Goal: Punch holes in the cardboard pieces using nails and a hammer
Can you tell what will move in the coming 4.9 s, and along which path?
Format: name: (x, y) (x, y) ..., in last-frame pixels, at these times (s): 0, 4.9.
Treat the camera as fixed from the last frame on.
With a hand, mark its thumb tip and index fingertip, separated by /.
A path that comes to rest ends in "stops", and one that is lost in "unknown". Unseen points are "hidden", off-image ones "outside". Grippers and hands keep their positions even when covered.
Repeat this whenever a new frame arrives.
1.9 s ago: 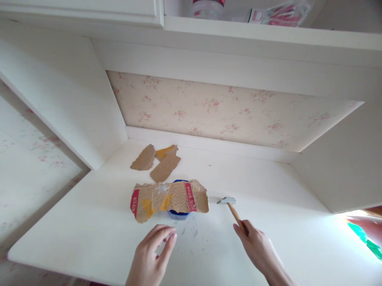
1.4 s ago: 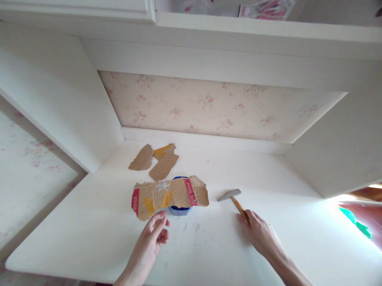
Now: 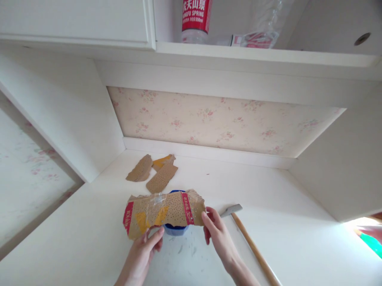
long perforated cardboard piece with red and yellow tape: (164, 211) (185, 172)
left hand: (163, 228)/(161, 234) (180, 177)/(180, 179)
right hand: (204, 212)/(202, 214) (206, 182)/(201, 184)

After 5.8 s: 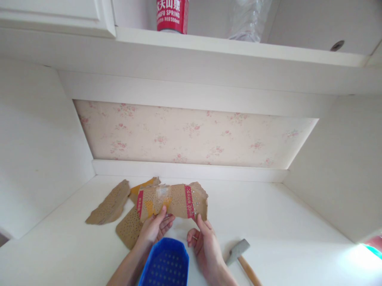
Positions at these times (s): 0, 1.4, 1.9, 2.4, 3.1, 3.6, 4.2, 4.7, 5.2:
long perforated cardboard piece with red and yellow tape: (172, 201) (173, 201) (186, 196) (181, 197) (161, 203) (155, 209) stops
left hand: (167, 205)/(167, 211) (171, 209)/(168, 217) (174, 218)/(174, 208) (180, 222)/(178, 215) (182, 218)/(182, 223) (178, 216)/(182, 224) (176, 218)/(173, 231) (181, 222)/(180, 234) (182, 221)/(178, 237)
right hand: (199, 215)/(194, 218) (198, 214)/(193, 219) (204, 211)/(201, 214) (200, 213)/(194, 215) (191, 216)/(185, 225) (181, 224)/(180, 232) (182, 223)/(178, 226) (186, 228)/(180, 237) (185, 229)/(179, 237)

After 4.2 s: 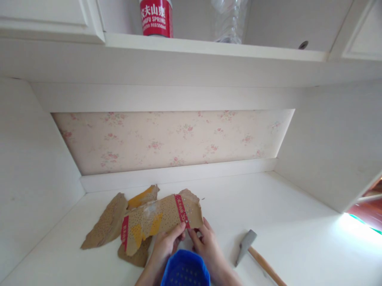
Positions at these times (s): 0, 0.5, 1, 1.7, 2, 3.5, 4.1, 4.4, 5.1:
long perforated cardboard piece with red and yellow tape: (162, 217) (163, 218) (161, 218) (160, 216) (155, 217) (130, 228) (149, 218) (153, 215) (172, 211)
left hand: (183, 223)/(182, 238) (189, 225)/(189, 239) (190, 225)/(187, 242) (184, 221)/(185, 233) (184, 220)/(186, 228) (167, 213)/(169, 218) (178, 218)/(179, 226) (180, 223)/(181, 225) (184, 222)/(184, 215)
right hand: (189, 227)/(186, 231) (194, 232)/(189, 243) (193, 233)/(188, 243) (192, 228)/(193, 232) (199, 228)/(202, 229) (195, 227)/(189, 226) (194, 234)/(187, 237) (195, 230)/(192, 224) (194, 233)/(190, 231)

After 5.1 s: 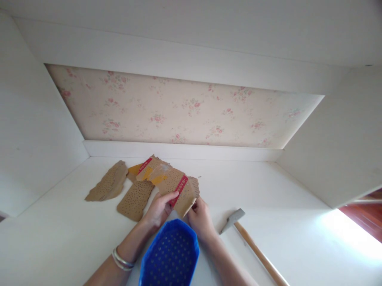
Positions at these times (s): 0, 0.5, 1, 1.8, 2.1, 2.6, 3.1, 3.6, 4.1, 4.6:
long perforated cardboard piece with red and yellow tape: (168, 181) (171, 183) (170, 179) (170, 179) (160, 177) (155, 175) (160, 175) (150, 175) (139, 178) (147, 176)
left hand: (179, 192)/(180, 186) (178, 190)/(179, 185) (180, 193)/(182, 187) (181, 195)/(183, 189) (176, 187)/(178, 181) (181, 192)/(179, 187) (183, 196)/(182, 193) (175, 190)/(173, 188) (168, 184)/(169, 185) (176, 190)/(174, 186)
right hand: (187, 203)/(184, 201) (182, 202)/(178, 205) (183, 203)/(178, 204) (183, 202)/(187, 194) (187, 197)/(190, 188) (188, 199)/(187, 192) (189, 202)/(182, 203) (194, 201)/(188, 201) (194, 195)/(190, 196) (193, 198)/(191, 199)

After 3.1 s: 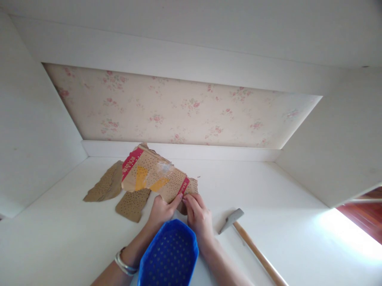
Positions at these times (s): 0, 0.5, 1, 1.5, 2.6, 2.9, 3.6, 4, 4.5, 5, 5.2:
long perforated cardboard piece with red and yellow tape: (159, 175) (149, 175) (138, 178) (146, 176) (135, 177) (149, 176) (167, 181) (169, 183) (169, 183) (168, 180) (166, 179)
thin metal nail: hidden (179, 189) (175, 186) (180, 192) (191, 195) hidden hidden hidden hidden hidden hidden
left hand: (182, 196)/(181, 193) (174, 190)/(172, 188) (167, 184)/(168, 185) (176, 190)/(173, 187) (165, 183)/(164, 182) (172, 186)/(171, 182) (179, 192)/(180, 186) (179, 193)/(180, 186) (179, 192)/(181, 186) (181, 194)/(180, 186) (182, 195)/(180, 187)
right hand: (188, 202)/(181, 203) (193, 201)/(188, 201) (193, 195)/(190, 196) (192, 198)/(190, 199) (190, 197)/(190, 204) (190, 200)/(189, 202) (189, 202)/(183, 194) (190, 203)/(185, 194) (190, 204)/(181, 194) (190, 204)/(181, 202) (191, 204)/(181, 203)

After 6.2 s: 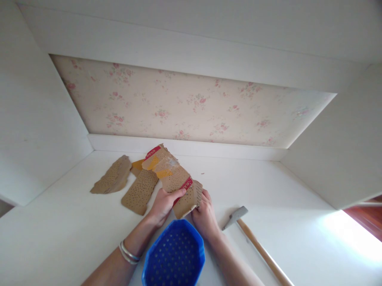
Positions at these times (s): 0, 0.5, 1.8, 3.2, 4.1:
long perforated cardboard piece with red and yellow tape: (171, 175) (159, 168) (151, 167) (156, 166) (89, 164)
thin metal nail: hidden hidden (189, 198) (197, 193) (195, 191)
left hand: (186, 189)/(184, 181) (181, 184)/(177, 178) (177, 184)/(173, 184) (173, 178)/(176, 183) (111, 179)/(111, 178)
right hand: (193, 200)/(183, 198) (195, 196)/(195, 193) (197, 200)/(195, 201) (197, 195)/(194, 189) (197, 193)/(197, 195)

